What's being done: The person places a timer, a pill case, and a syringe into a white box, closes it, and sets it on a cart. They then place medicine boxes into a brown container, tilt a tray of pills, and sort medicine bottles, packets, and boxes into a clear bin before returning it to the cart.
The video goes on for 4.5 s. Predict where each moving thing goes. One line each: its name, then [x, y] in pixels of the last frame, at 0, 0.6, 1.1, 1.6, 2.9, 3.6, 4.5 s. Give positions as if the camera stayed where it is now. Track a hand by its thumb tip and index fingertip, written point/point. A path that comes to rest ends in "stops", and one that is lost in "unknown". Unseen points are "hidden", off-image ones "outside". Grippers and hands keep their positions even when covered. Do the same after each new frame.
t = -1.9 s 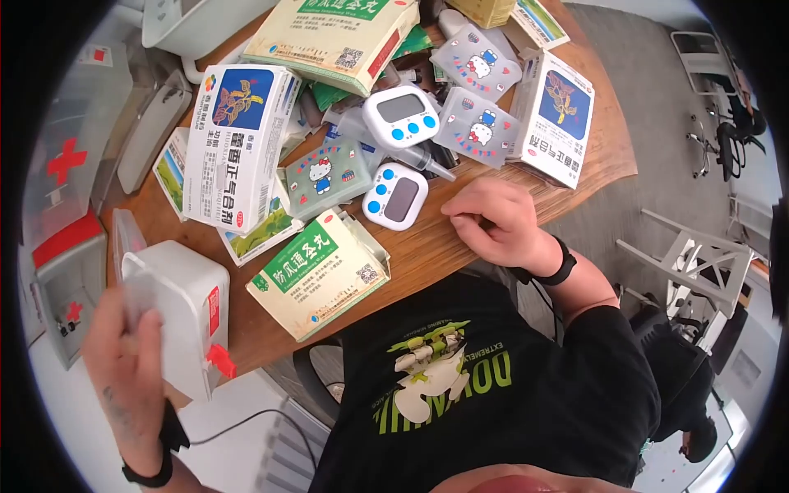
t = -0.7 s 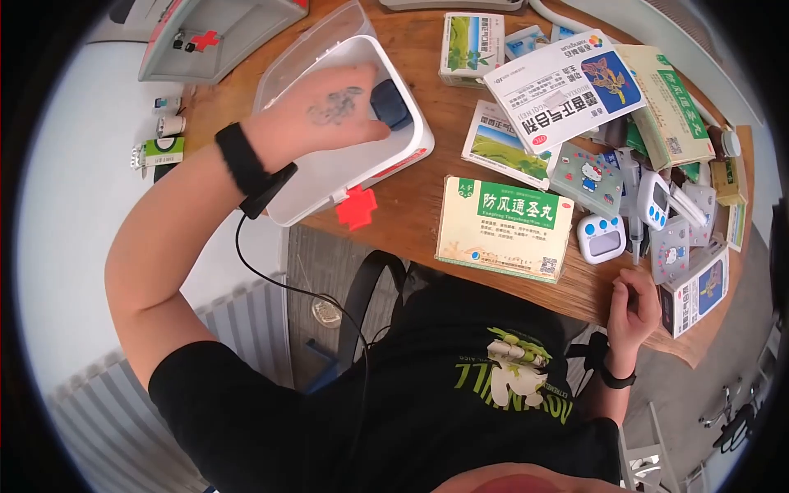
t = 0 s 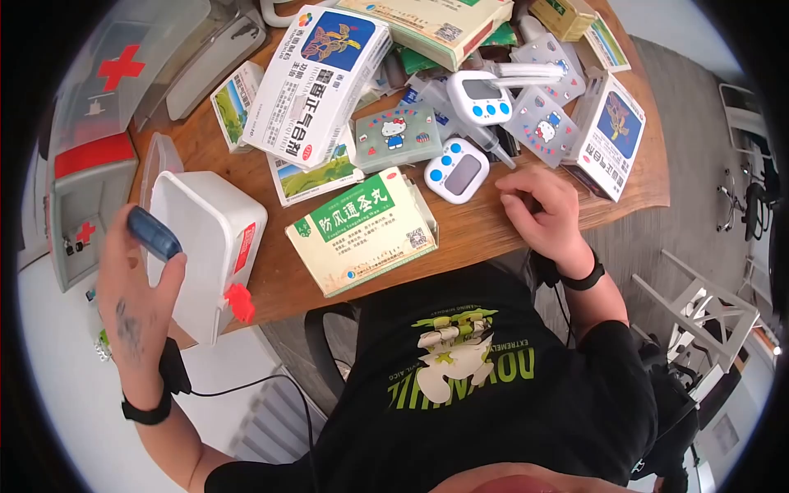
small dark blue case: [154, 233] [430, 115] [390, 112] stops
white first-aid box with red handle: [207, 250] [207, 250] [207, 250] [213, 223] [196, 235] [202, 226] [200, 242]
left hand: [171, 261]/[137, 208] [412, 149]/[426, 76] [207, 272]/[158, 196] [158, 314]/[164, 295] [165, 319]/[130, 304] [151, 304]/[150, 278] [133, 345]/[123, 317]
right hand: [506, 195]/[503, 185] [509, 201]/[504, 191] [508, 199]/[506, 192] [510, 190]/[505, 183] [505, 189]/[499, 184] [504, 205]/[497, 200] [476, 223]/[463, 223]

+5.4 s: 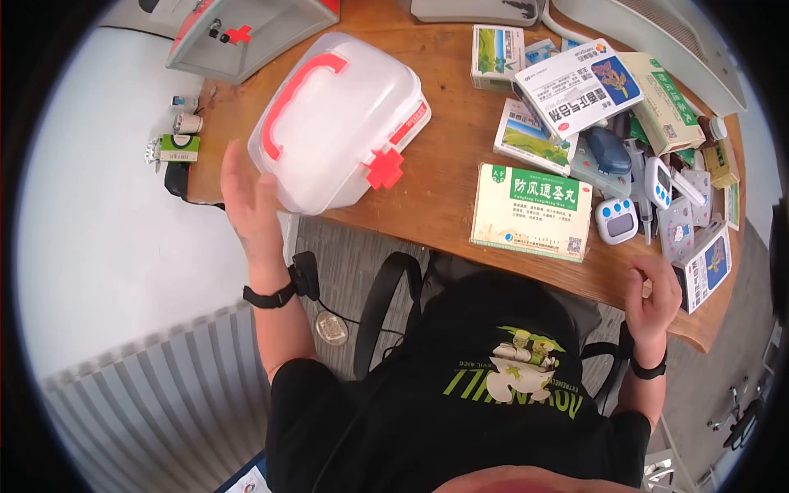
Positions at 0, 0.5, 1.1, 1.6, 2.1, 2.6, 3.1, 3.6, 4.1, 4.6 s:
white first-aid box with red handle: [339, 123] [351, 113] [354, 101] [356, 103] [358, 73] [367, 54] [378, 59] [375, 49] stops
left hand: [270, 171]/[237, 146] [386, 170]/[340, 113] [363, 133]/[342, 95] [365, 129]/[342, 92] [338, 117]/[310, 82] [329, 92]/[309, 60] [376, 92]/[377, 50] [452, 93]/[461, 77] [451, 110]/[456, 83] [476, 114]/[472, 90]
right hand: [637, 269]/[637, 263] [636, 266]/[635, 259] [639, 269]/[637, 261] [639, 267]/[636, 261] [646, 273]/[646, 267] [653, 273]/[653, 269] [663, 281]/[661, 271] [656, 280]/[661, 275] [721, 253]/[737, 246] [723, 259]/[724, 272]

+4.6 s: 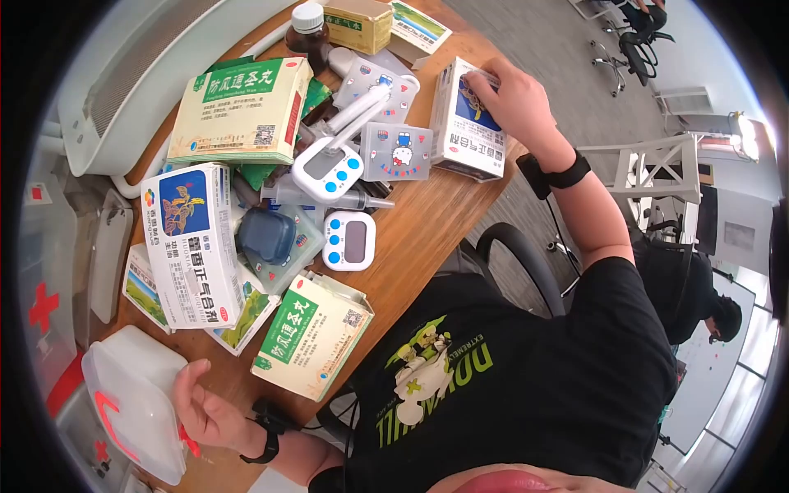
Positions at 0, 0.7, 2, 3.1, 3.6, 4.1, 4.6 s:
white and blue medicine box: [471, 118] [486, 121] [491, 139] [494, 89] [503, 60] hidden [92, 63]
left hand: [205, 401]/[182, 366] [201, 392]/[179, 359] [208, 369]/[188, 340] [223, 365]/[204, 338] [216, 372]/[198, 352] [219, 383]/[200, 377] [217, 374]/[198, 360]
right hand: [468, 78]/[484, 77] [505, 88]/[512, 103] [520, 156]/[514, 120] [525, 117]/[530, 73] [537, 93]/[541, 53] unknown

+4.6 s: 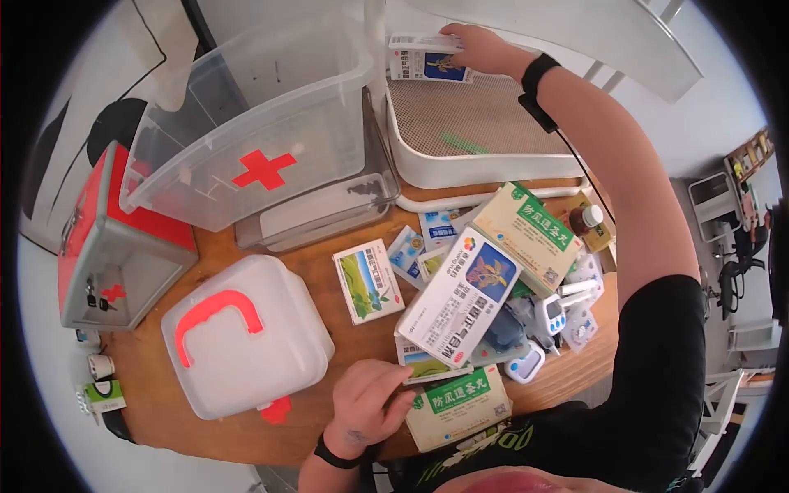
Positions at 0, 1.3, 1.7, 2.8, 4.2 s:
white and blue medicine box: [460, 296] [460, 296] [460, 296] [477, 280] [582, 263]
left hand: [414, 389]/[408, 369] [408, 380]/[404, 360] [435, 381]/[413, 336] [509, 302]/[497, 241] [546, 295]/[586, 214]
right hand: [449, 59]/[439, 31] [545, 124]/[542, 85] [614, 272]/[608, 246] [615, 272]/[614, 244] [622, 288]/[627, 242]

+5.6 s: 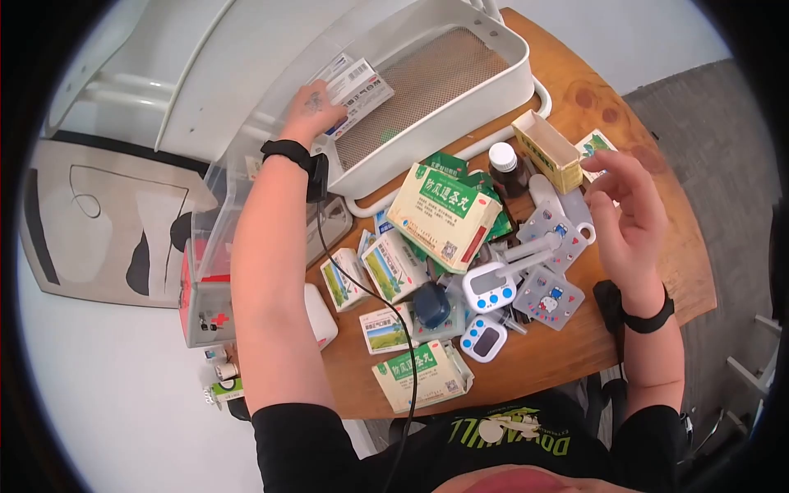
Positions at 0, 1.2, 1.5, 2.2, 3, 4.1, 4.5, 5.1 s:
white and blue medicine box: [357, 95] [347, 96] [347, 98] [330, 93] stops
cream and green medicine box: [443, 216] [443, 216] [443, 216] [452, 222] [397, 154] [478, 71] stops
left hand: [343, 109]/[326, 92] [343, 109]/[327, 93] [341, 107]/[321, 93] [413, 243]/[454, 181] [398, 225]/[360, 122] [465, 69]/[447, 50] [442, 137]/[430, 89] [350, 357]/[334, 323]
right hand: [598, 194]/[596, 156] [583, 188]/[577, 160] [584, 184]/[576, 161] [591, 184]/[587, 164] [591, 183]/[585, 162] [603, 180]/[598, 159] [616, 162]/[605, 144] [595, 173]/[583, 158]

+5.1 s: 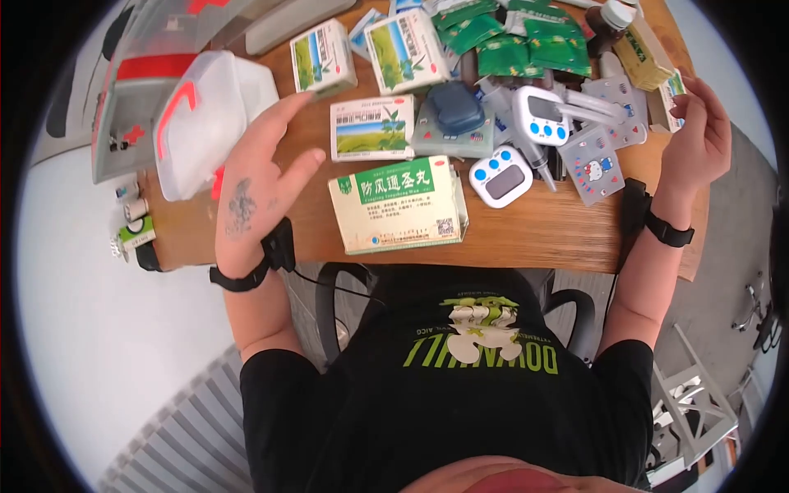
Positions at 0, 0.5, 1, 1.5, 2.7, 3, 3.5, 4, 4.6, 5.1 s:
cream and green medicine box with open flap: [397, 205] [401, 204] [402, 216] [408, 211] hidden hidden outside outside hidden hidden
left hand: [314, 152]/[305, 95] [373, 256]/[369, 177] [372, 258]/[364, 189] [388, 256]/[364, 186] unknown
right hand: [696, 98]/[693, 80] [694, 98]/[690, 80] [704, 124]/[701, 98] [692, 102]/[684, 74] unknown

